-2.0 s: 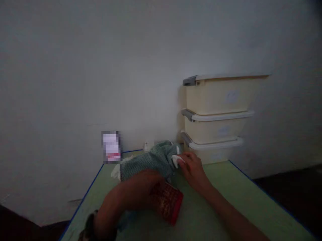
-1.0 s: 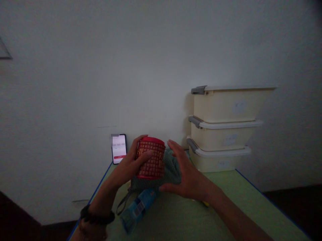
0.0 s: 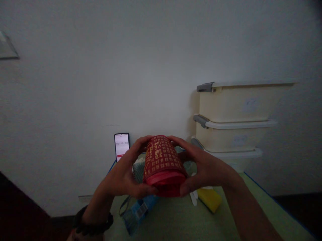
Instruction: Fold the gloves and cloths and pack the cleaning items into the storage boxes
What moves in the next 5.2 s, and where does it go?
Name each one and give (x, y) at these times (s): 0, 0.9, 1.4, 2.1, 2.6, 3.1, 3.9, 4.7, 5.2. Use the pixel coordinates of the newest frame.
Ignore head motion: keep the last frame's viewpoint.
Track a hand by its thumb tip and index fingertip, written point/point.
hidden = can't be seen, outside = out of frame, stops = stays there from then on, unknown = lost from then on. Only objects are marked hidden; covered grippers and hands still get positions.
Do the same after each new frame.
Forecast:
red patterned canister: (164, 165) (122, 182) (122, 186) (123, 188) (127, 177) stops
green textured cloth: (139, 170) (160, 172) (160, 176) (172, 149) (174, 165) (168, 166) (166, 154) (167, 180) (167, 180)
yellow sponge: hidden hidden hidden (151, 179) (154, 182) (139, 155) (127, 139) (151, 158) (142, 162)
left hand: (156, 194)/(153, 138) (128, 177)/(127, 165) (126, 183)/(135, 163) (138, 168)/(139, 164) (155, 191)/(156, 171) (140, 153)/(136, 144) (123, 137)/(119, 134) (150, 155)/(152, 150) (171, 163)/(172, 147)
right hand: (177, 196)/(164, 138) (177, 172)/(171, 165) (170, 177)/(164, 167) (179, 141)/(175, 140) (175, 154)/(173, 143) (181, 178)/(175, 157) (179, 146)/(177, 137) (178, 150)/(177, 139) (247, 135)/(244, 140)

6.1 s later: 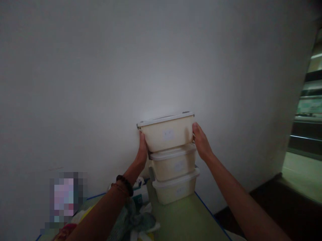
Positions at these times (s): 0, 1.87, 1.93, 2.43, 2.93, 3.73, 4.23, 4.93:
cream storage box: hidden hidden hidden (89, 215) (92, 202) (97, 218) (98, 223) (94, 229)
white box lid with grey handle: hidden (97, 189) (101, 188) (94, 178) (91, 170) (95, 184) (97, 188) (96, 191)

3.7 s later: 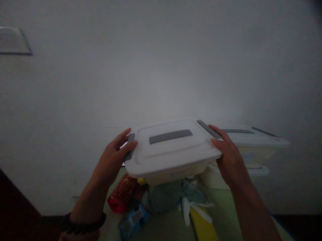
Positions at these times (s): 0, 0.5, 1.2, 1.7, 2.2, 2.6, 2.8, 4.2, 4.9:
cream storage box: (175, 174) (172, 178) (167, 182) (168, 180) (165, 183) (168, 187) (167, 187) (164, 192) (160, 193)
white box lid with grey handle: (172, 144) (170, 148) (166, 151) (168, 151) (165, 154) (167, 157) (166, 158) (165, 159) (159, 159)
left hand: (138, 140)/(132, 129) (138, 145)/(134, 136) (132, 145)/(137, 141) (133, 148)/(138, 145) (137, 142)/(142, 142) (122, 150)/(126, 151) (131, 151)/(136, 148) (134, 150)/(138, 143) (130, 153)/(134, 148)
right hand: (211, 139)/(207, 129) (204, 144)/(200, 134) (200, 144)/(195, 140) (198, 146)/(192, 145) (194, 148)/(191, 156) (196, 158)/(192, 149) (196, 158)/(191, 149) (199, 150)/(192, 148) (199, 154)/(194, 162)

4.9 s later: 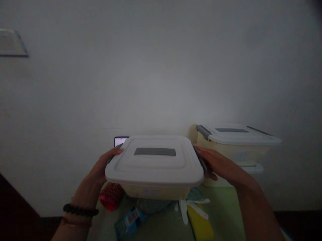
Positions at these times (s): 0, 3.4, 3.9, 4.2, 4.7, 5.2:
cream storage box: (156, 191) (161, 175) (259, 209) (277, 220) (265, 217) (264, 216)
white box lid with grey handle: (155, 159) outside stops
left hand: (126, 153)/(131, 148) (124, 151)/(127, 153) (180, 170)/(185, 165) (211, 181)/(208, 175) (205, 184)/(202, 180) (195, 184)/(190, 176)
right hand: (195, 152)/(190, 161) (205, 149)/(197, 146) (292, 180)/(269, 171) (303, 195)/(286, 194) (294, 184)/(281, 187) (256, 193)/(247, 181)

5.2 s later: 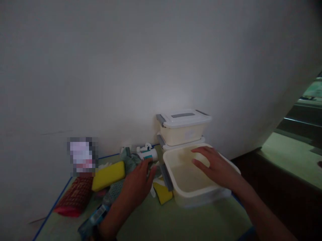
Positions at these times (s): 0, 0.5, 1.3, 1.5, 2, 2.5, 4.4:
green textured cloth: (123, 175) (123, 175) (128, 173) (128, 173) (127, 173) (130, 191) (124, 216)
yellow sponge: (109, 175) (111, 175) (107, 162) (106, 161) (105, 160) (99, 156) hidden
white rubber glove: (104, 166) (104, 166) (104, 166) (104, 166) (104, 166) (104, 166) (118, 166)
left hand: (154, 167)/(152, 161) (106, 185)/(107, 167) (109, 169)/(103, 156) (109, 168)/(103, 155) (108, 167)/(102, 154) (102, 163)/(97, 151) unknown
right hand: (193, 160)/(190, 153) (125, 182)/(126, 170) (136, 170)/(134, 165) (139, 169)/(135, 165) (138, 170)/(134, 166) (136, 203)/(134, 205) (130, 163)/(130, 163)

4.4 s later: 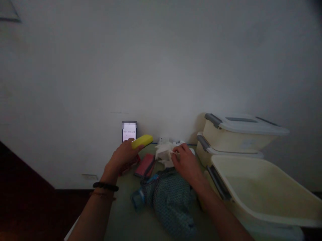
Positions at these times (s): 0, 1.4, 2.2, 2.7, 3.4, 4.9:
white rubber glove: (165, 153) (175, 153) (176, 153) (168, 152) (173, 159) (179, 160)
right hand: (174, 153)/(172, 153) (180, 138)/(180, 133) (182, 140)/(189, 140) (183, 148)/(176, 145) (172, 156)/(173, 158) (181, 151)/(178, 143)

